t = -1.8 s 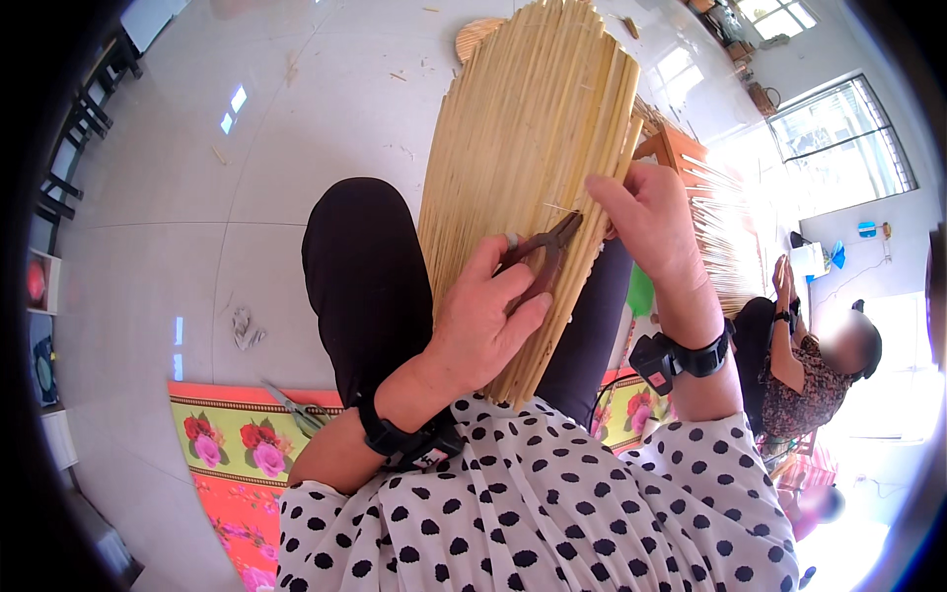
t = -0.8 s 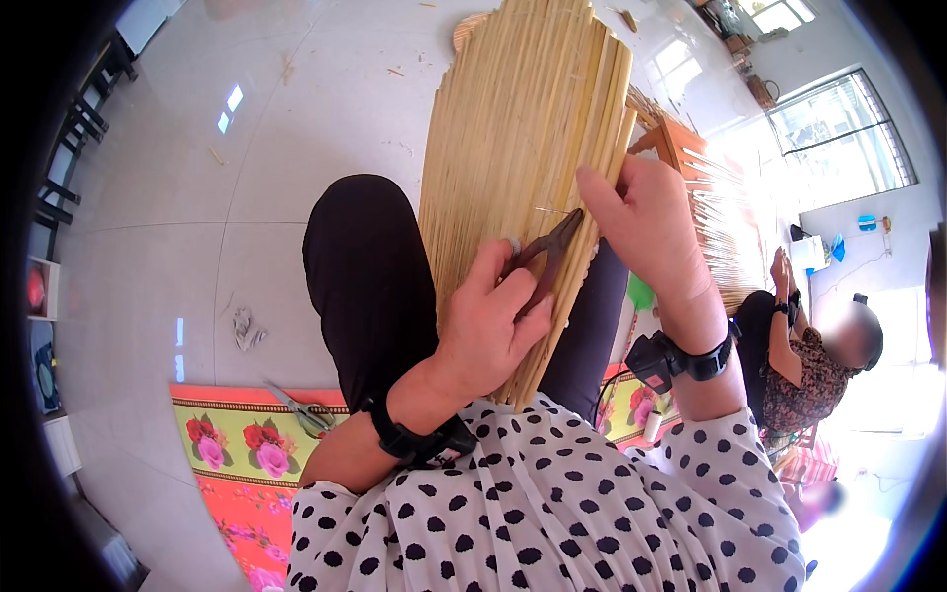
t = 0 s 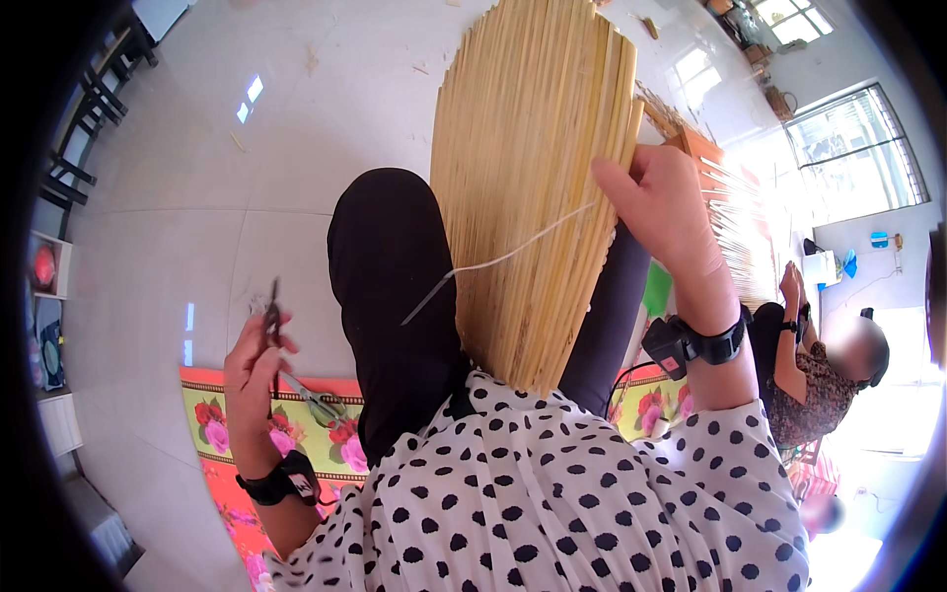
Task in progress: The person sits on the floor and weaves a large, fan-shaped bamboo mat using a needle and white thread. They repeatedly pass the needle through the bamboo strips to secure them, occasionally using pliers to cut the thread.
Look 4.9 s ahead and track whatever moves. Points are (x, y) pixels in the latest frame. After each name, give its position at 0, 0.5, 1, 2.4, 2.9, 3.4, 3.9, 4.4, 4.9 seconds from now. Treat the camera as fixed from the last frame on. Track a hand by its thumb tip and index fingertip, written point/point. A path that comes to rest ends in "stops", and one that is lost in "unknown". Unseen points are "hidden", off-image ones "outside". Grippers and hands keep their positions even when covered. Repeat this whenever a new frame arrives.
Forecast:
fan-shaped bamboo mat: (533, 181) (536, 172) (528, 172) (520, 159) (521, 159) (528, 181) (527, 168) (533, 162) (512, 161)
needle with white thread: (456, 271) (456, 271) (456, 271) (563, 211) (524, 205) (339, 248) (378, 184) (499, 185) (562, 225)
left hand: (280, 349)/(289, 337) (316, 445)/(308, 449) (486, 235)/(483, 182) (537, 207)/(535, 207) (484, 204)/(471, 199) (324, 245)/(310, 238) (283, 146)/(318, 137) (471, 158)/(477, 159) (519, 243)/(529, 230)
right hand: (602, 163)/(618, 191) (614, 172)/(616, 202) (608, 173)/(611, 212) (584, 175)/(599, 196) (573, 184)/(589, 195) (582, 225)/(592, 225) (583, 226)/(595, 225) (594, 229)/(605, 229) (579, 256)/(594, 213)

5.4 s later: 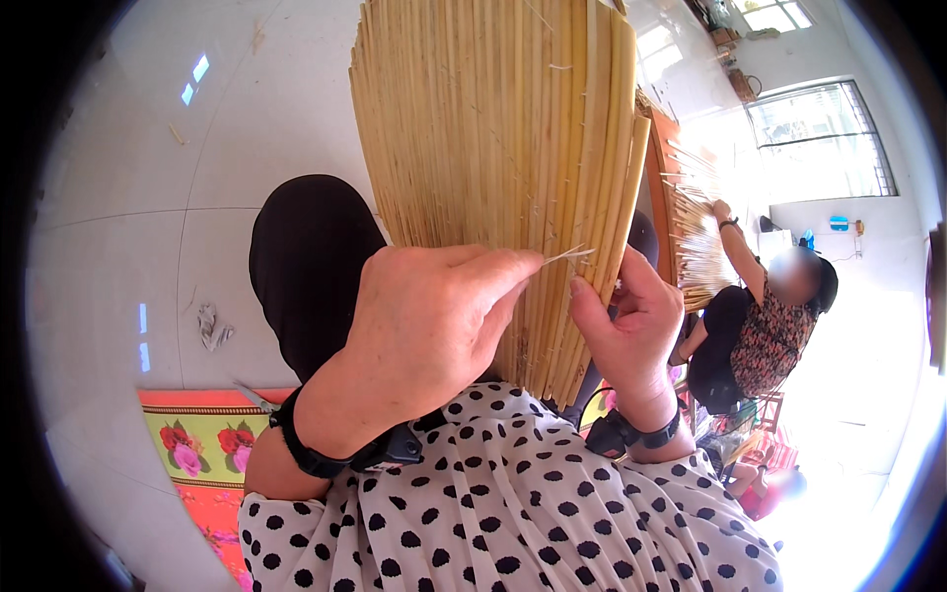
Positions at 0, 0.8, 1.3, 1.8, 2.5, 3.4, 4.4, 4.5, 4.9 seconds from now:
fan-shaped bamboo mat: (503, 170) (499, 171) (497, 172) (492, 164) (437, 162) (514, 175) (515, 171) (512, 167) (477, 141)
needle with white thread: (562, 255) (560, 260) (556, 260) (542, 261) (402, 312) (516, 265) (557, 252) (555, 250) (477, 265)
left hand: (503, 278)/(524, 260) (501, 284)/(526, 265) (499, 285)/(524, 266) (485, 284)/(508, 267) (374, 323)/(398, 302) (466, 296)/(494, 274) (497, 282)/(527, 256) (493, 279)/(525, 256) (434, 284)/(460, 262)

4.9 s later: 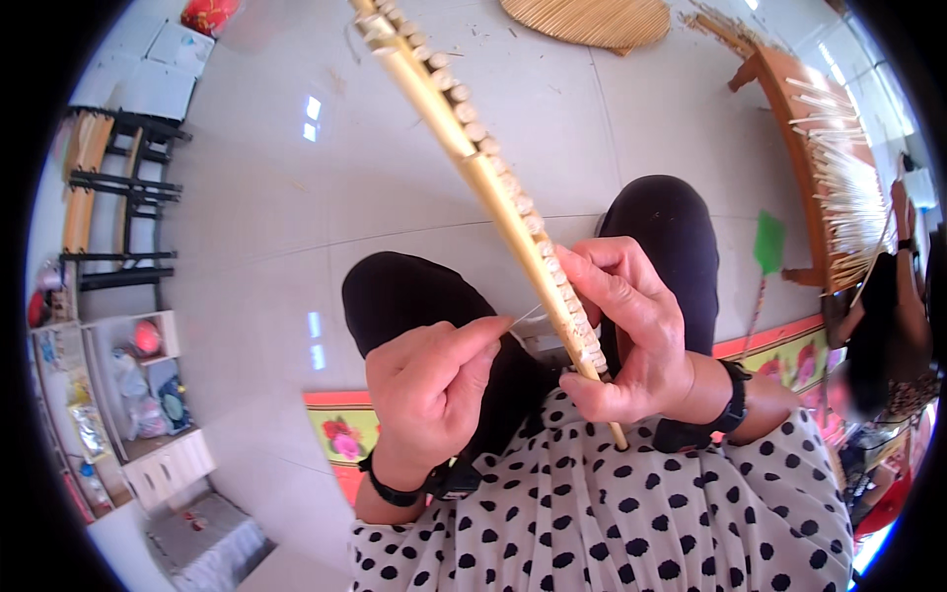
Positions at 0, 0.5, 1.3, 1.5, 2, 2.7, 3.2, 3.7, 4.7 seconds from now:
fan-shaped bamboo mat: (500, 192) (474, 181) (525, 203) (545, 188) (555, 191) (564, 185) (558, 187) (560, 185) (555, 180)
needle with white thread: (527, 315) (497, 337) (546, 298) (570, 282) (562, 301) (368, 316) (509, 287) (551, 292) (554, 289)
left hand: (489, 336)/(503, 318) (483, 337)/(484, 323) (529, 301)/(532, 289) (542, 297)/(545, 291) (517, 317)/(521, 321) (294, 285)/(317, 263) (459, 304)/(477, 282) (507, 317)/(518, 314) (499, 308)/(511, 306)
right hand: (575, 372)/(560, 251) (561, 371)/(546, 253) (581, 341)/(567, 231) (601, 313)/(601, 215) (607, 319)/(615, 234) (631, 307)/(635, 211) (628, 311)/(636, 219) (623, 318)/(633, 223) (619, 327)/(625, 227)

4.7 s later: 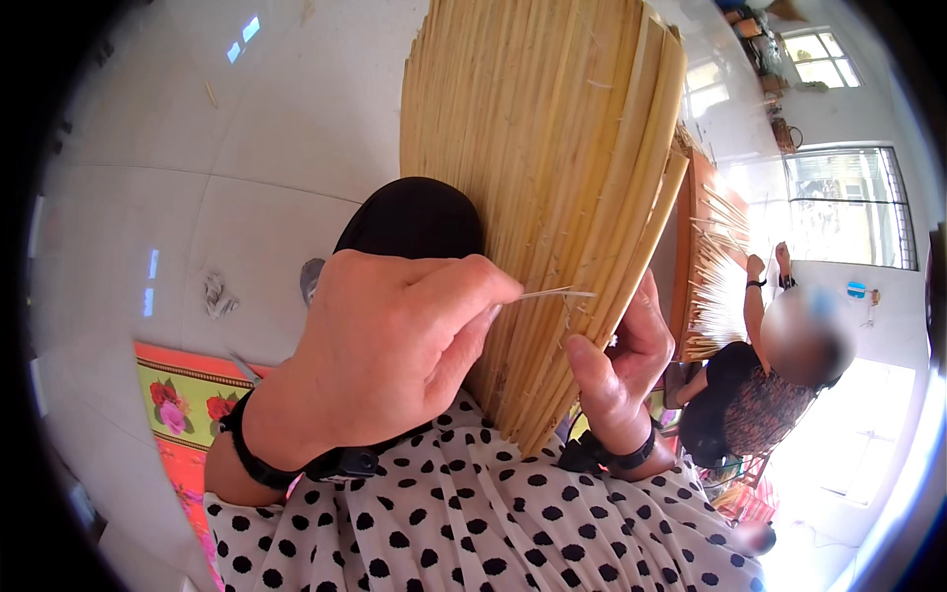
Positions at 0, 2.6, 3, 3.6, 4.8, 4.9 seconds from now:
fan-shaped bamboo mat: (547, 192) (565, 197) (583, 194) (540, 193) stops
right hand: (567, 342)/(591, 256) (497, 385)/(541, 299) (523, 384)/(560, 292) (545, 348)/(578, 253) (562, 341)/(586, 249) (561, 340)/(586, 249)

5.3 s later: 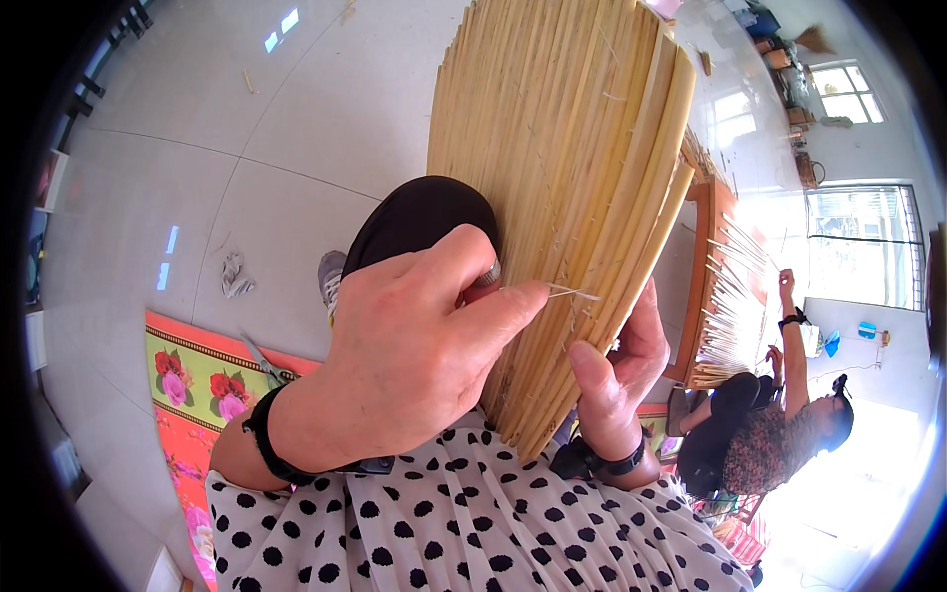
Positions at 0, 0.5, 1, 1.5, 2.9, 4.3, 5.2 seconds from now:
fan-shaped bamboo mat: (559, 207) (558, 204) (550, 191) (551, 172) (551, 162) (558, 201) (559, 206)
needle with white thread: (565, 290) (561, 294) (508, 295) (468, 316) hidden (492, 304) (550, 304)
left hand: (487, 314)/(538, 283) (487, 312)/(534, 286) (461, 307)/(481, 301) (443, 316)/(457, 310) (459, 304)/(473, 289) (428, 311)/(450, 308) (488, 327)/(506, 315)
right hand: (568, 349)/(603, 261) (559, 354)/(597, 262) (524, 354)/(569, 259) (513, 362)/(571, 260) (519, 368)/(567, 267) (556, 352)/(599, 258) (561, 356)/(597, 268)

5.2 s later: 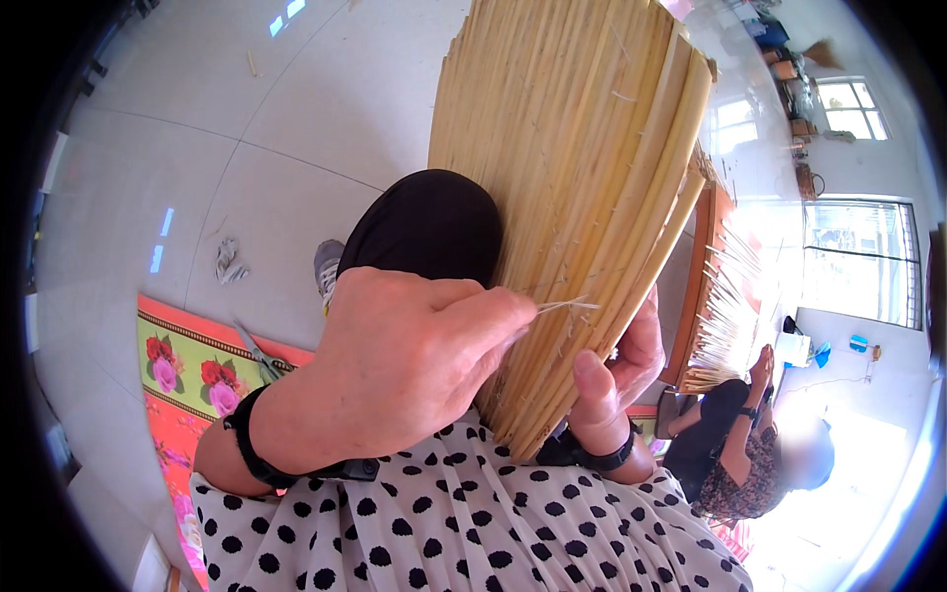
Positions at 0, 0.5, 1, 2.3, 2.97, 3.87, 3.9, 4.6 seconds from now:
fan-shaped bamboo mat: (570, 207) (572, 207) (571, 210) (557, 169) (555, 169) (562, 166) (564, 166) (569, 169)
needle with white thread: (559, 305) (562, 306) (556, 304) (492, 323) (476, 332) (473, 328) (472, 327) (477, 334)
left hand: (496, 325)/(515, 314) (498, 325)/(518, 317) (494, 315)/(518, 307) (479, 300)/(490, 289) (452, 316)/(479, 305) (450, 309)/(478, 292) (450, 309)/(477, 292) (464, 303)/(485, 286)
right hand: (565, 357)/(603, 271) (566, 357)/(601, 270) (555, 357)/(604, 264) (526, 358)/(573, 269) (527, 362)/(575, 272) (527, 361)/(573, 273) (528, 360)/(574, 273) (529, 357)/(585, 273)

